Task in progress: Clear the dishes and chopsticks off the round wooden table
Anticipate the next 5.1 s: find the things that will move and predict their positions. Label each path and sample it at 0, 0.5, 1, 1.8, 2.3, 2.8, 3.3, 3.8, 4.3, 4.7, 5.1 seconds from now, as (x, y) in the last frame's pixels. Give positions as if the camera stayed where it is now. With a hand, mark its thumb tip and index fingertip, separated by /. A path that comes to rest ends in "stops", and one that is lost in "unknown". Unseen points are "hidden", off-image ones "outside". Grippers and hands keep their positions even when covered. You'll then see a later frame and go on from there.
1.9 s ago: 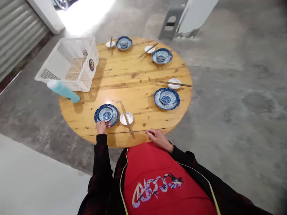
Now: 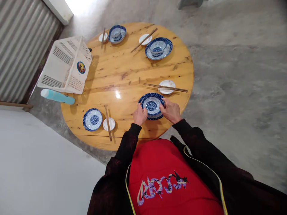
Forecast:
blue and white patterned bowl: (152, 105) (152, 106) (153, 105) (166, 100) (233, 73) (218, 40) (171, 34) (159, 48) (158, 49) (158, 51) (157, 40)
left hand: (144, 108)/(142, 104) (145, 108)/(142, 104) (146, 108)/(147, 109) (157, 103)/(157, 101) (227, 76)/(221, 80) (210, 45)/(210, 51) (169, 41)/(165, 46) (158, 51)/(152, 56) (159, 51)/(152, 58) (157, 52)/(156, 58) (157, 43)/(153, 48)
right hand: (160, 105)/(161, 100) (161, 105)/(162, 100) (159, 105)/(158, 109) (173, 100)/(173, 105) (245, 71)/(244, 78) (225, 36)/(229, 40) (178, 28)/(178, 32) (161, 41)/(155, 45) (161, 42)/(155, 46) (159, 44)/(158, 49) (159, 34)/(159, 35)

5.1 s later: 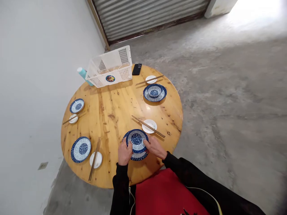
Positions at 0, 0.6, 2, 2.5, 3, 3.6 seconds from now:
blue and white patterned bowl: (137, 140) (185, 107) (156, 87) (156, 87) (157, 86) (175, 50)
left hand: (129, 141)/(130, 138) (172, 113)/(172, 114) (152, 94)/(147, 95) (153, 93)/(148, 97) (154, 95)/(149, 96) (174, 55)/(163, 66)
right hand: (144, 141)/(142, 141) (187, 109)/(187, 111) (161, 88)/(159, 89) (159, 90)/(159, 92) (162, 89)/(156, 92) (174, 55)/(167, 62)

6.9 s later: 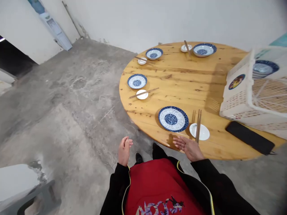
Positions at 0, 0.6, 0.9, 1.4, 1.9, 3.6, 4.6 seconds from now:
blue and white patterned plate: (204, 50) (204, 50) (204, 50) (204, 50) (204, 50) (204, 50) (211, 41)
blue and white patterned plate: (173, 119) (165, 111) (161, 108) (139, 86) (138, 86) (138, 90) (138, 90)
left hand: (129, 138)/(129, 137) (124, 111)/(125, 112) (124, 98)/(125, 100) (115, 83)/(118, 85) (109, 71)/(111, 75) (151, 51)/(148, 51) (151, 49)/(149, 53)

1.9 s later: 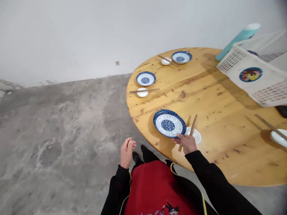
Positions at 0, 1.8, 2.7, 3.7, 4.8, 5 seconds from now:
blue and white patterned plate: (182, 57) (182, 57) (190, 51) (209, 99) (196, 142) (186, 131)
blue and white patterned plate: (146, 79) (145, 79) (145, 79) (161, 96) (171, 118) (170, 115)
left hand: (132, 140)/(133, 139) (140, 78)/(137, 80) (139, 77)/(138, 81) (153, 90)/(150, 93) (163, 110)/(159, 111) (163, 110)/(158, 109)
right hand: (173, 133)/(178, 135) (181, 85)/(180, 87) (191, 58)/(192, 54) (203, 113)/(202, 114) (186, 152)/(185, 155) (182, 142)/(179, 145)

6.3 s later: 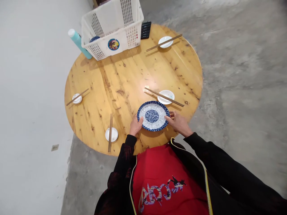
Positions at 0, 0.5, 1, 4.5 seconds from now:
blue and white patterned plate: (153, 116) (157, 126) (177, 139) outside
left hand: (142, 117)/(142, 115) (146, 124)/(143, 119) (164, 134)/(161, 128) outside
right hand: (164, 117)/(166, 116) (168, 126)/(167, 129) unknown

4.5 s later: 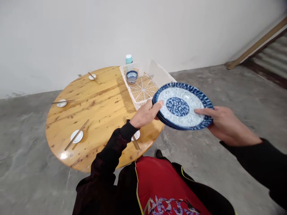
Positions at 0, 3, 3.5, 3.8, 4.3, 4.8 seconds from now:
blue and white patterned plate: (182, 106) (145, 97) (145, 97) (145, 97) (145, 97) hidden
pair of wooden chopsticks: (134, 139) (134, 139) (134, 139) (134, 139) (134, 139) (128, 129)
left hand: (165, 101)/(159, 108) (140, 107)/(135, 103) (123, 184)/(124, 176) outside outside/(86, 212) (72, 151)/(69, 148)

